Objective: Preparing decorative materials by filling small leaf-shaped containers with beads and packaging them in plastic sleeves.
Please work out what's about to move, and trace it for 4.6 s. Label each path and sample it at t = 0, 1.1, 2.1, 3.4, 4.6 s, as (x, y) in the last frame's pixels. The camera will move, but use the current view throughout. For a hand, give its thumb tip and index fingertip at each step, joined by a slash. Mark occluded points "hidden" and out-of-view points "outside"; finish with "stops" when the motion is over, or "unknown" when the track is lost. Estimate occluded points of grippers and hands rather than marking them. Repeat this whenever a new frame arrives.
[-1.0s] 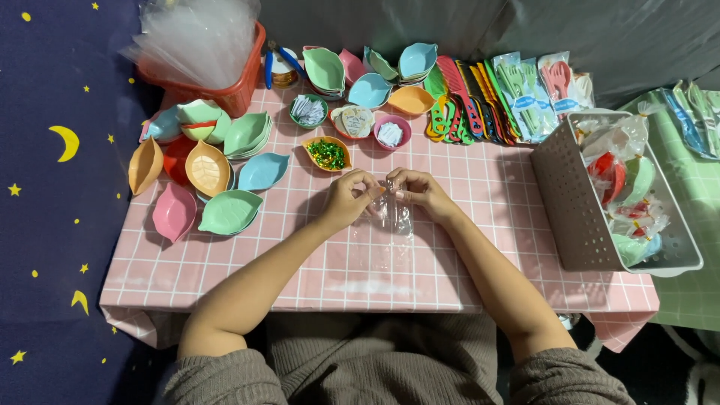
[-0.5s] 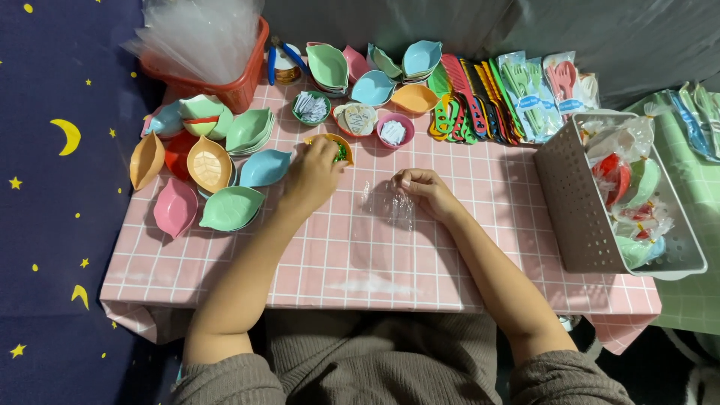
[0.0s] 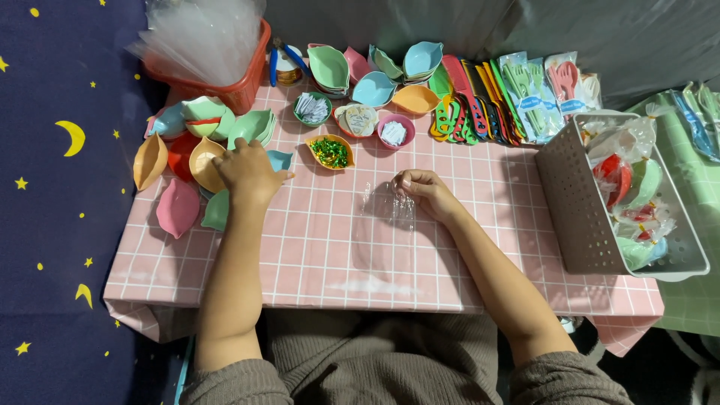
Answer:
clear plastic sleeve: (386, 225) (386, 225) (387, 232) (407, 233) (372, 230)
light blue leaf-shaped bowl: (276, 163) (282, 156) (359, 180) (383, 179) (384, 174)
left hand: (288, 175)/(256, 152) (279, 176)/(267, 148) (354, 206)/(359, 156) (374, 204)/(372, 161) (378, 190)/(377, 171)
right hand: (400, 182)/(404, 193) (399, 181)/(404, 189) (393, 199)/(394, 204) (403, 176)/(407, 176) (406, 144)/(406, 140)

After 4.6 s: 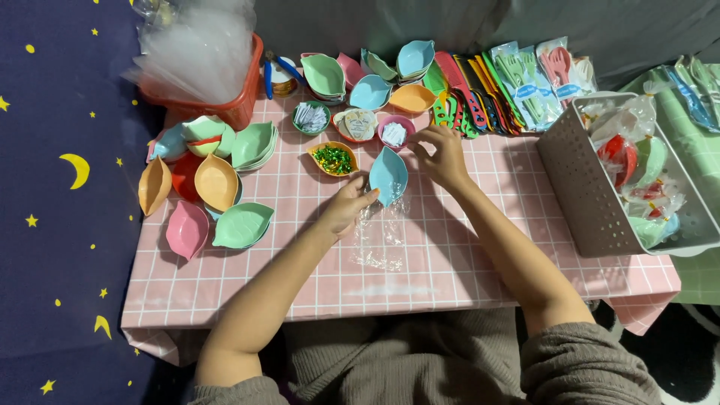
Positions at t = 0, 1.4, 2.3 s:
left hand: (384, 192)/(379, 174) (379, 189)/(359, 170) (380, 188)/(357, 167)
right hand: (407, 145)/(407, 141) (393, 167)/(392, 161) (391, 173)/(388, 154)

